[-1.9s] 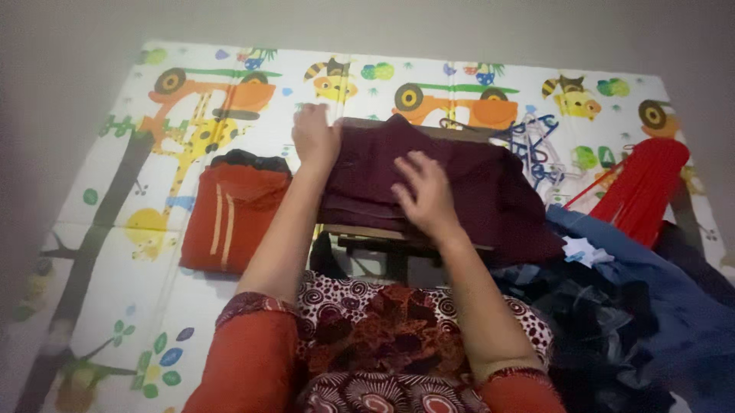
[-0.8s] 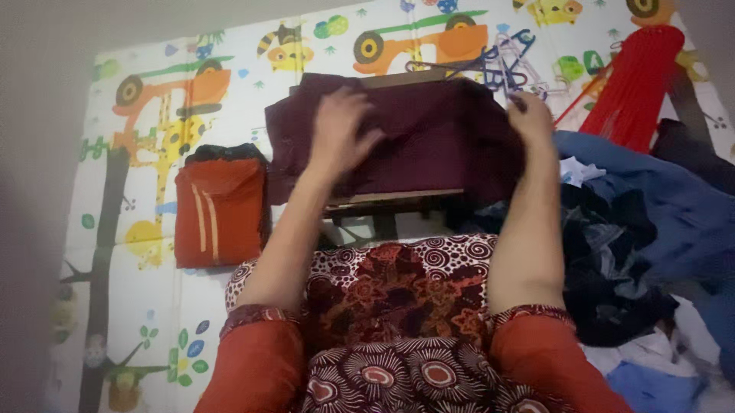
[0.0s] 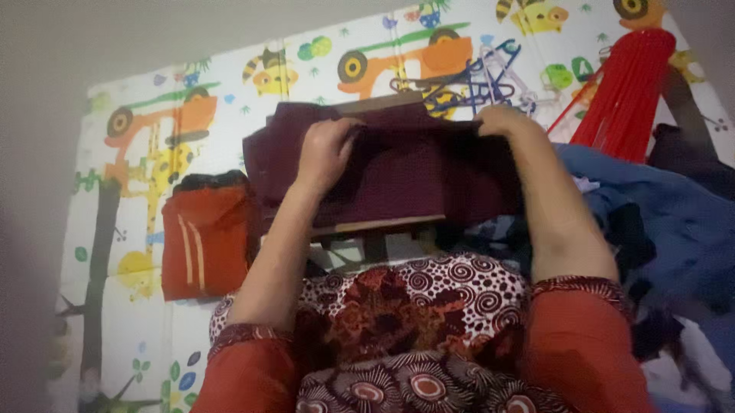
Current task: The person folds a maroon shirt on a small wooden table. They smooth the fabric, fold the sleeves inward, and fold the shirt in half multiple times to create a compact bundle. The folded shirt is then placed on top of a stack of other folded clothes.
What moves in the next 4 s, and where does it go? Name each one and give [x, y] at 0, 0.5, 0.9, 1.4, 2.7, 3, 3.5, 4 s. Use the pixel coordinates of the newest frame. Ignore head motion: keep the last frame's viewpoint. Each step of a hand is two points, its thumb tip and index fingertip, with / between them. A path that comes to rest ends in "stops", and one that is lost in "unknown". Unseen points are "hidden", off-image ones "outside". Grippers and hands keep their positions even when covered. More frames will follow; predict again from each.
maroon embroidered shirt: [381, 166] [387, 157] [390, 155] [386, 161] [376, 148] [372, 146] [376, 158] [374, 154]
left hand: [353, 135]/[357, 126] [373, 180]/[370, 158] [374, 111]/[369, 100] [371, 116]/[362, 98] [437, 181]/[436, 124] [438, 177]/[432, 127] [316, 141]/[294, 117] [290, 139]/[280, 144]
right hand: [482, 132]/[471, 124] [505, 221]/[510, 191] [528, 143]/[523, 134] [491, 162]/[486, 151] [517, 162]/[528, 141] [504, 168]/[516, 146] [456, 146]/[462, 120] [392, 130]/[403, 99]

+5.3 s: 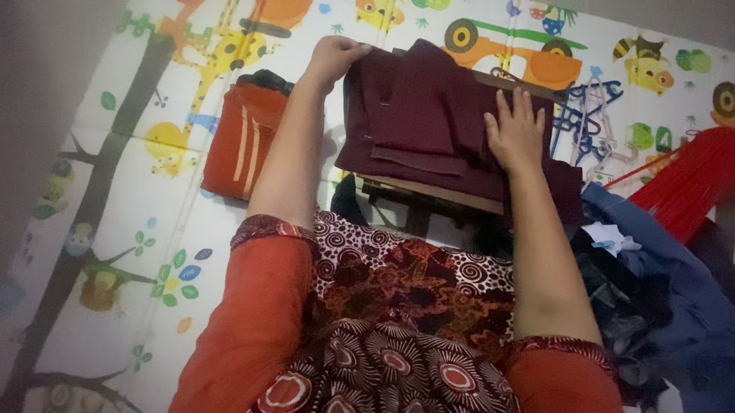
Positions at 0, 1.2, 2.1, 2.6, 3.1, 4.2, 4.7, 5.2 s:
maroon embroidered shirt: [442, 126] [455, 117] [452, 116] [449, 123] [453, 121] [470, 137] stops
left hand: [366, 51]/[362, 55] [399, 98]/[389, 96] [403, 136]/[393, 80] [373, 117]/[376, 88] [436, 118]/[417, 79] [464, 127]/[452, 90] [468, 135]/[457, 98] [475, 174]/[482, 121]
right hand: [487, 117]/[501, 93] [473, 101]/[489, 83] [471, 120]/[478, 98] [472, 131]/[479, 108] [448, 125]/[463, 99] [497, 126]/[515, 104] [549, 185]/[541, 192] [497, 184]/[492, 192]

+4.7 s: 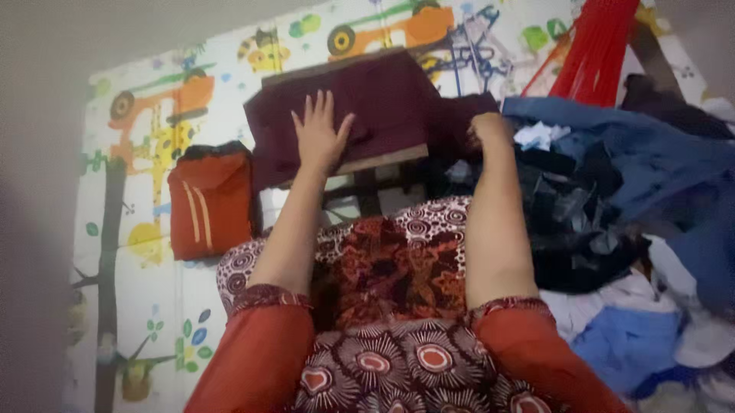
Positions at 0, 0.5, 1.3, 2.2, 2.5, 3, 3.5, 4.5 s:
maroon embroidered shirt: [358, 115] [360, 115] [404, 105] [361, 105] [370, 105] [372, 109] [370, 111] [367, 106]
left hand: [351, 117]/[327, 89] [371, 149]/[352, 100] [404, 118]/[388, 82] [414, 57]/[439, 48] [433, 54]/[462, 51] [405, 64]/[387, 61] [470, 24]/[454, 18] [492, 2]/[479, 2]
right hand: [471, 120]/[469, 129] [425, 141]/[426, 151] [535, 42]/[524, 37] [508, 39]/[501, 42] [496, 63]/[477, 65] [484, 67]/[481, 73] [474, 83]/[490, 47] [481, 88]/[487, 82]

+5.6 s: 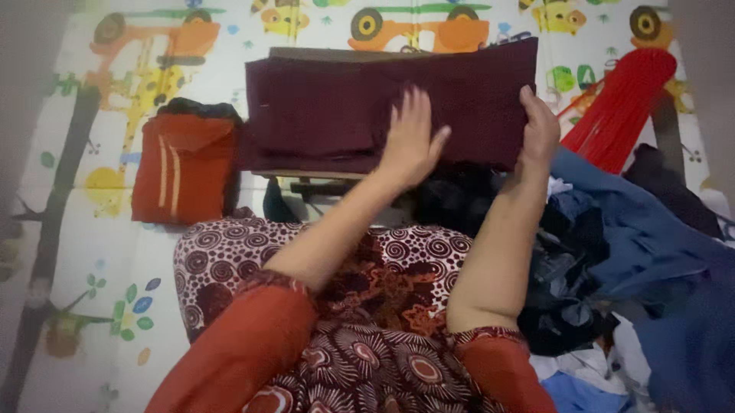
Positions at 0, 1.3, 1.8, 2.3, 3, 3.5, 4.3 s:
maroon embroidered shirt: [385, 112] [357, 108] [360, 113] [359, 116] [362, 115] [359, 103] [355, 123]
left hand: [446, 129]/[420, 94] [307, 99]/[290, 98] [309, 100]/[290, 100] [299, 93]/[280, 84] [342, 98]/[319, 70] [342, 98]/[315, 63] [314, 80]/[298, 80]
right hand: [527, 90]/[518, 91] [420, 59]/[424, 47] [407, 50]/[406, 54] [411, 49]/[421, 48] [387, 109]/[420, 81] [376, 125]/[414, 94] [374, 101]/[399, 78]

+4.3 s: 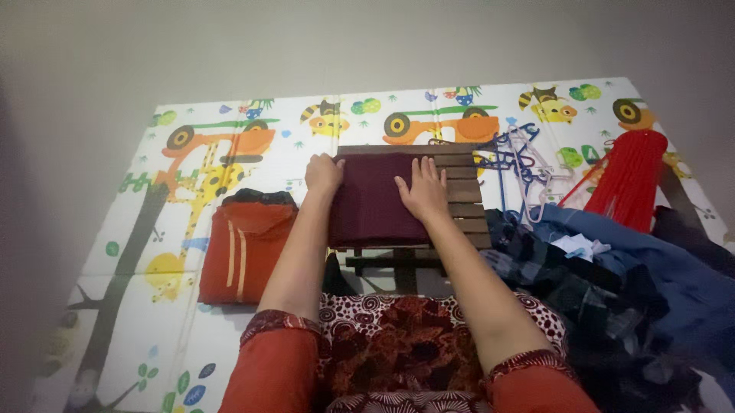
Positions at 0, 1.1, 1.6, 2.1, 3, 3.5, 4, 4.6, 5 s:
maroon embroidered shirt: [379, 197] [385, 206] [367, 175] [391, 202] [405, 197] [405, 188] [406, 192] [405, 187] [409, 193]
left hand: [342, 162]/[328, 163] [357, 204]/[336, 181] [338, 197]/[329, 201] [335, 156]/[384, 159] [350, 143]/[351, 151] [356, 139]/[346, 141] [351, 209]/[361, 220] [372, 203]/[361, 202] [362, 217]/[369, 229]
right hand: [398, 179]/[418, 159] [429, 182]/[445, 182] [374, 158]/[383, 128] [371, 262]/[347, 242] [447, 171]/[455, 177] [455, 169]/[460, 174] [468, 207]/[472, 211] [460, 196]/[463, 202] [468, 211]/[474, 218]

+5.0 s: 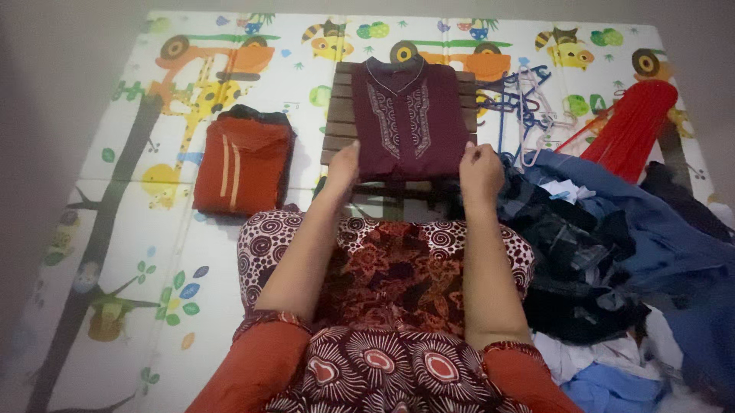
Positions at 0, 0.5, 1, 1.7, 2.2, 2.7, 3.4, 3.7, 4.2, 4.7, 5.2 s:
maroon embroidered shirt: [409, 120] [409, 124] [406, 124] [405, 119] [400, 118] [401, 127] [392, 126] [391, 121] [390, 128] [407, 115] [405, 113]
left hand: [357, 144]/[363, 158] [362, 164]/[367, 169] [370, 166]/[363, 167] [360, 164]/[355, 162] [362, 145]/[349, 146] [347, 97]/[356, 111] [353, 70]/[353, 81] [341, 69]/[335, 75] [344, 70]/[336, 71] [338, 59]/[335, 63] [350, 83]/[353, 99]
right hand: [469, 143]/[475, 152] [467, 165]/[473, 169] [462, 165]/[467, 169] [470, 160]/[473, 161] [429, 131]/[453, 111] [438, 54]/[447, 59] [422, 63]/[429, 58] [429, 54]/[436, 49] [427, 54]/[436, 49] [345, 139]/[353, 96] [390, 106]/[382, 90]

